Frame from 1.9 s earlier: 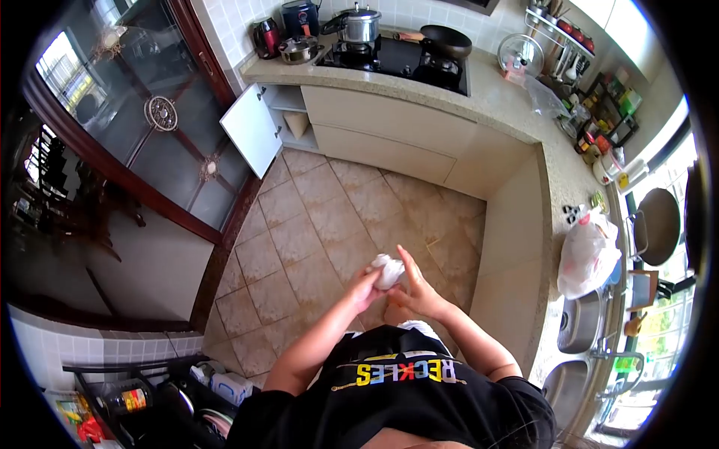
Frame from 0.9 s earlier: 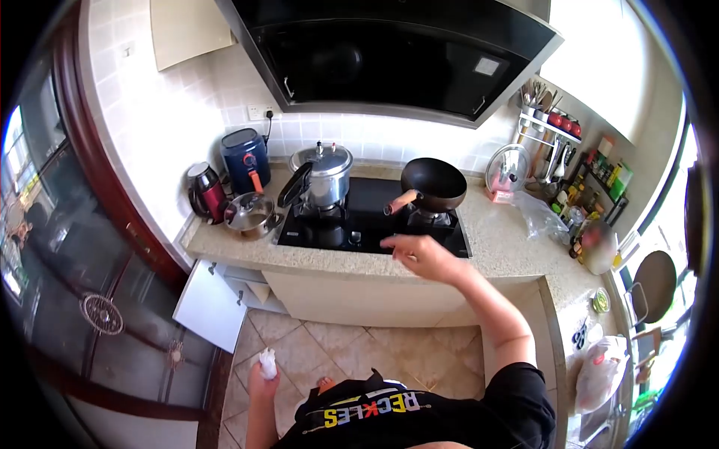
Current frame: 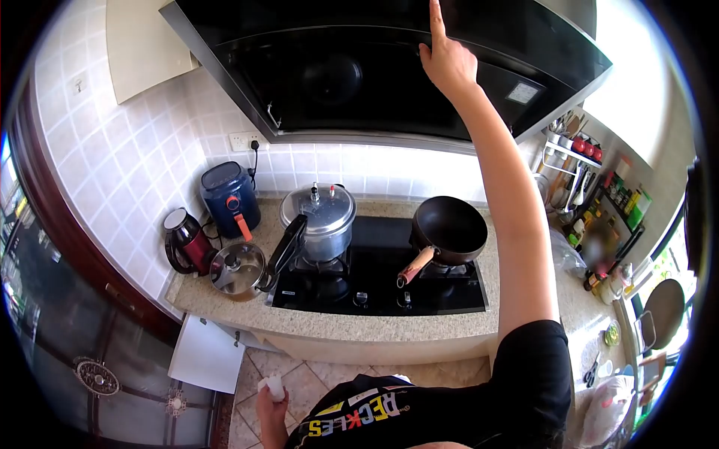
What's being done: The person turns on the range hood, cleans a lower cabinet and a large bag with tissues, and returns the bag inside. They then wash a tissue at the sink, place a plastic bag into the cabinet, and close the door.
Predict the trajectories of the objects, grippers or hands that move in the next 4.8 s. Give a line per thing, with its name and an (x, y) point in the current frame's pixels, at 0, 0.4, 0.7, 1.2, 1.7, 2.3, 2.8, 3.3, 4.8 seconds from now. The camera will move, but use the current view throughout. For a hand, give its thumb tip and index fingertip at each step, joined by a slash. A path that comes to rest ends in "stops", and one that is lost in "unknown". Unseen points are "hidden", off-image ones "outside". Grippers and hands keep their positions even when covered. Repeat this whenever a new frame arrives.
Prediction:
crumpled white tissue: (273, 386) (277, 387) (276, 392) (278, 395) (280, 395) (282, 391) (281, 381) (300, 370) (285, 379)
left hand: (264, 387)/(266, 382) (269, 387)/(270, 382) (267, 392)/(269, 387) (270, 395)/(272, 391) (272, 394)/(274, 390) (274, 392)/(275, 387) (277, 385)/(275, 377) (294, 384)/(290, 375) (273, 379)/(264, 371)
right hand: (428, 47)/(448, 1) (434, 50)/(449, 2) (434, 51)/(449, 3) (435, 50)/(450, 1) (422, 50)/(441, 9) (436, 58)/(462, 24) (342, 371)/(321, 356) (315, 365)/(302, 357) (289, 370)/(284, 364)

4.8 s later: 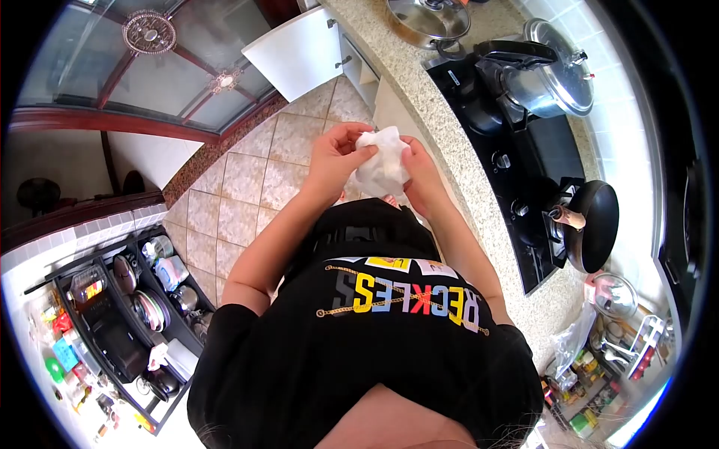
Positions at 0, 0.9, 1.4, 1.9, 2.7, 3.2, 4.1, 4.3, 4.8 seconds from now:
crumpled white tissue: (383, 161) (379, 177) (305, 144) (315, 126) (331, 111) (409, 64) hidden hidden hidden
left hand: (373, 150)/(371, 130) (369, 173)/(368, 163) (314, 152)/(312, 145) (220, 109)/(225, 106) (246, 48)/(234, 40) (256, 45)/(252, 41) unknown
right hand: (396, 156)/(395, 141) (394, 178)/(396, 158) (314, 166)/(314, 143) (319, 122)/(326, 117) (332, 106)/(339, 104) (397, 60)/(412, 65) unknown

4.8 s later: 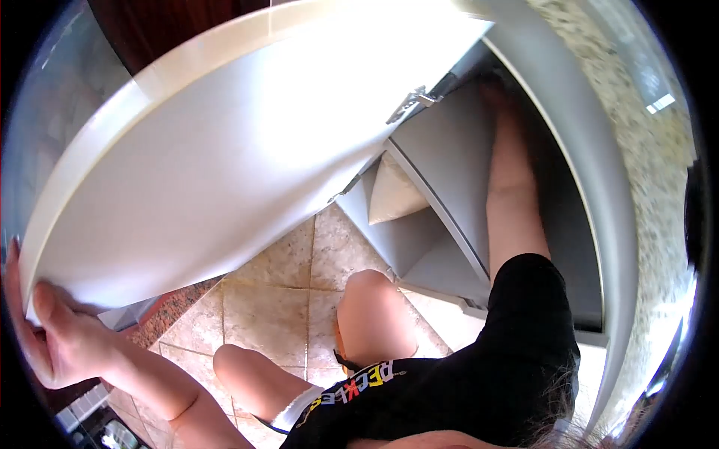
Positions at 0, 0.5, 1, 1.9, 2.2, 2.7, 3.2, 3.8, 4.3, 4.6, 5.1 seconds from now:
crumpled white tissue: hidden (443, 129) (397, 228) (457, 148) (421, 215) (395, 289) (493, 178) (440, 282) (381, 307) (368, 316) (329, 321)
left hand: (30, 276)/(19, 275) (49, 263)/(22, 251) (62, 292)/(29, 294) (59, 274)/(30, 276) (61, 301)/(33, 298) (60, 307)/(36, 294) (60, 272)/(36, 252) (54, 270)/(27, 242) (48, 325)/(18, 253) unknown
right hand: (465, 88)/(471, 90) (409, 136)/(423, 119) (420, 240)/(411, 209) (457, 161)/(463, 157) (441, 236)/(434, 218) (400, 300)/(384, 280) (507, 183)/(513, 174) (445, 278)/(448, 262) (373, 312)/(362, 287) (363, 318)/(348, 297) (328, 313)/(312, 294)

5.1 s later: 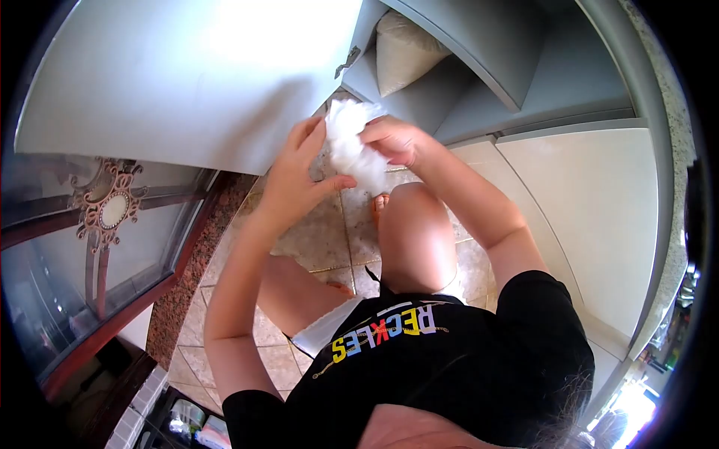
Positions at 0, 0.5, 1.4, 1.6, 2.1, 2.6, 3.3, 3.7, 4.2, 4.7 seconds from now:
crumpled white tissue: (354, 144) (331, 156) (426, 49) (431, 40) (434, 46) (431, 102) (321, 197) (253, 231) (223, 228) (267, 217)
large plastic bag of rice: (404, 52) (404, 52) (395, 49) (399, 49) (400, 53) (397, 92) (303, 208) (246, 236) (218, 235) (216, 228)
left hand: (344, 169)/(329, 121) (329, 168)/(322, 155) (336, 212)/(331, 203) (334, 208)/(328, 201) (345, 144)/(337, 144) (347, 96)/(353, 104) (274, 228)/(287, 227) (229, 259)/(241, 248) (206, 258)/(209, 250) (220, 245)/(195, 250)
right hand: (352, 139)/(332, 127) (328, 151)/(321, 150) (418, 21)/(438, 19) (419, 13)/(436, 9) (428, 21)/(443, 18) (424, 84)/(427, 86) (305, 198)/(311, 196) (236, 234)/(241, 231) (206, 229)/(209, 222) (249, 227)/(249, 221)

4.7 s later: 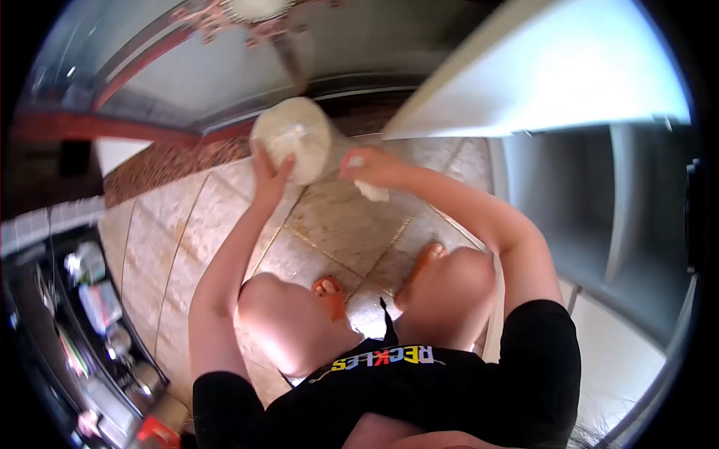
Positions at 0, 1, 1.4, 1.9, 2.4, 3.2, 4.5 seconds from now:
crumpled white tissue: (368, 183) (556, 215) (569, 205) (559, 148) (467, 171) hidden (529, 222)
large plastic bag of rice: (294, 140) (321, 143) stops
left hand: (291, 159)/(257, 139) (465, 85)/(448, 42) (468, 83)/(453, 40) (474, 81)/(459, 38) (469, 86)/(441, 45) (470, 84)/(436, 47) (463, 83)/(431, 46)
right hand: (344, 174)/(345, 168) (543, 204)/(551, 211) (565, 204)/(566, 214) (551, 153)/(559, 153) (478, 183)/(477, 173) (514, 144)/(515, 137) (517, 221)/(520, 223)

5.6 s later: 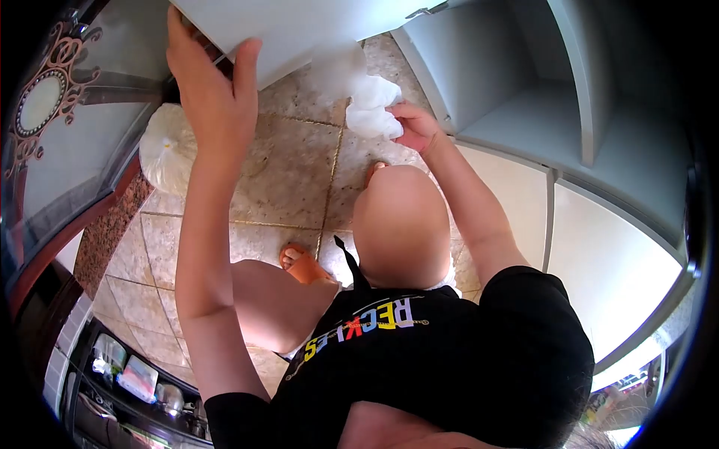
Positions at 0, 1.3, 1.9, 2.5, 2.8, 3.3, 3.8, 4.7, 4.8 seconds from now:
crumpled white tissue: (374, 108) (431, 97) (425, 129) (419, 158) (403, 131) (339, 142) (458, 97) (455, 122) (456, 120)
left hand: (263, 43)/(195, 18) (294, 126)/(301, 123) (274, 118)/(283, 116) (263, 135)/(271, 131) (278, 137)/(283, 133) (326, 132)/(320, 135) (313, 134)/(314, 132) (304, 130)/(307, 126) (302, 131)/(304, 126)
right hand: (389, 108)/(366, 95) (431, 98)/(432, 85) (466, 116)/(467, 113) (421, 155)/(415, 148) (406, 131)/(392, 120) (337, 136)/(330, 128) (462, 99)/(460, 96) (462, 115)/(461, 116) (461, 114)/(460, 116)

